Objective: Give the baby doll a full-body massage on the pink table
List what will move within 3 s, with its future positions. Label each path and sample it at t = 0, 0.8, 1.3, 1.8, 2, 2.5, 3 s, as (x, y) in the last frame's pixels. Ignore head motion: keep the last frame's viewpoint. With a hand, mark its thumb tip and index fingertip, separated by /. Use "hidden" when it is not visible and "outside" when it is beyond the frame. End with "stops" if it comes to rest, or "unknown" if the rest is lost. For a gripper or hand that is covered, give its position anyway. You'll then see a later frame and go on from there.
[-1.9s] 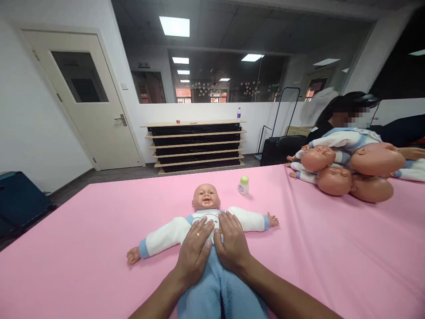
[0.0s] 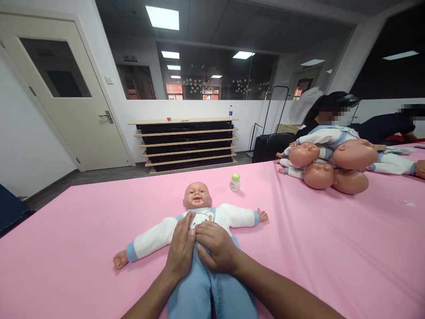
left hand: (192, 231)/(193, 212) (187, 229)/(185, 212) (195, 231)/(193, 214) (188, 188)/(188, 182) (196, 184)/(197, 180) (191, 186)/(192, 183) (192, 189)/(193, 184)
right hand: (199, 247)/(189, 238) (198, 245)/(187, 232) (203, 230)/(202, 212) (212, 185)/(212, 178) (203, 183)/(202, 179) (201, 187)/(200, 181) (199, 186)/(198, 184)

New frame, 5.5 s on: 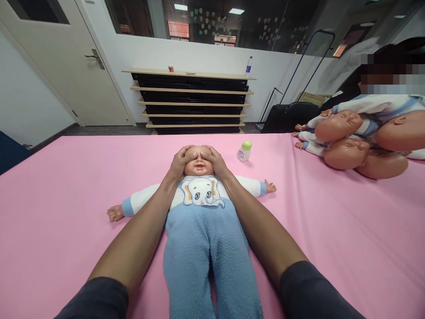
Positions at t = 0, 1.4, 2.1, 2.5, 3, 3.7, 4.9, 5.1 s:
right hand: (204, 152)/(203, 147) (203, 152)/(202, 147) (202, 154)/(202, 144) (195, 172)/(203, 143) (206, 157)/(206, 143) (211, 164)/(206, 144) (204, 171)/(208, 143) (209, 166)/(208, 143)

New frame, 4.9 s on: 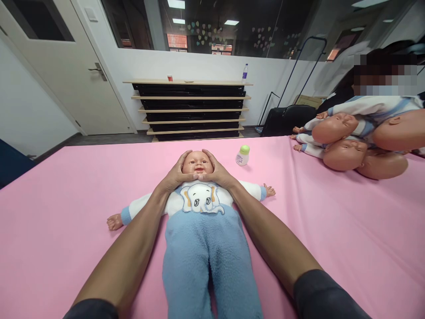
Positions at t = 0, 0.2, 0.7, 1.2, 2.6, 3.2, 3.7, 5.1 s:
right hand: (202, 177)/(205, 149) (207, 172)/(205, 150) (203, 175)/(205, 150) (199, 177)/(205, 149) (201, 178)/(206, 149) (206, 164)/(205, 149) (198, 177)/(206, 149) (207, 160)/(204, 149)

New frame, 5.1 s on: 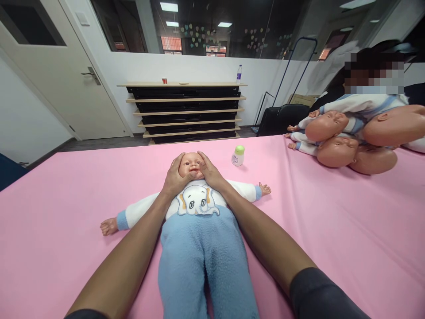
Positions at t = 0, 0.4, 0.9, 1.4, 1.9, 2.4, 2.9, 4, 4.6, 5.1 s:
left hand: (196, 173)/(186, 153) (182, 163)/(185, 153) (194, 172)/(185, 153) (188, 168)/(184, 152) (192, 176)/(184, 152) (191, 173)/(185, 152) (187, 169)/(185, 153) (193, 177)/(184, 152) (186, 166)/(184, 153) (190, 175)/(185, 152)
right hand: (201, 161)/(199, 151) (194, 177)/(201, 151) (196, 175)/(201, 151) (205, 162)/(200, 151) (198, 176)/(200, 151) (198, 175)/(201, 151) (203, 166)/(200, 151) (197, 178)/(201, 151) (203, 164)/(201, 152) (201, 174)/(200, 152)

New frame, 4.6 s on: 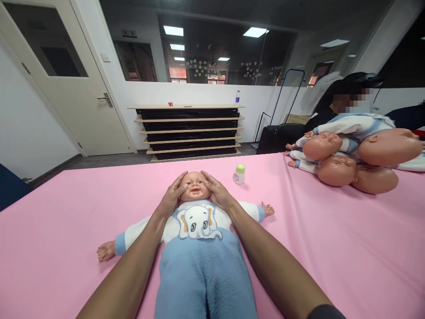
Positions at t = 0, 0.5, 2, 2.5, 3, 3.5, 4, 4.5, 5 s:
left hand: (189, 186)/(187, 172) (192, 194)/(187, 172) (196, 201)/(187, 171) (193, 195)/(188, 172) (194, 189)/(186, 171) unknown
right hand: (205, 184)/(203, 171) (203, 194)/(202, 171) (198, 197)/(203, 170) (202, 196)/(203, 171) (199, 195)/(203, 171) (201, 198)/(203, 171) (199, 198)/(203, 171) (198, 197)/(202, 171) (202, 194)/(202, 171)

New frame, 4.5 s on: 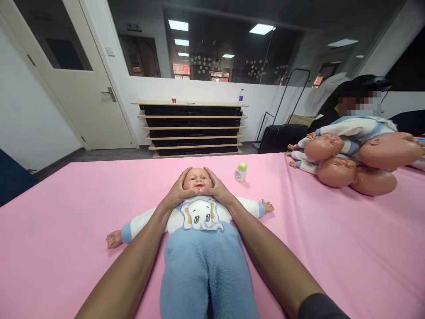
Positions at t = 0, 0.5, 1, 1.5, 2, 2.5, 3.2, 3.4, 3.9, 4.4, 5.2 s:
left hand: (198, 191)/(192, 167) (194, 186)/(192, 167) (198, 191)/(192, 168) (195, 185)/(192, 167) (190, 176)/(192, 168) (197, 182)/(193, 168) (201, 188)/(192, 166) (201, 187)/(192, 166) (202, 191)/(190, 168) (195, 182)/(190, 168) (198, 190)/(190, 167)
right hand: (202, 191)/(206, 167) (205, 189)/(206, 167) (202, 194)/(206, 167) (206, 180)/(205, 167) (204, 177)/(205, 168) (198, 198)/(206, 166) (200, 194)/(208, 166) (199, 195)/(208, 167) (200, 188)/(206, 166) (204, 180)/(206, 166) (200, 196)/(207, 166)

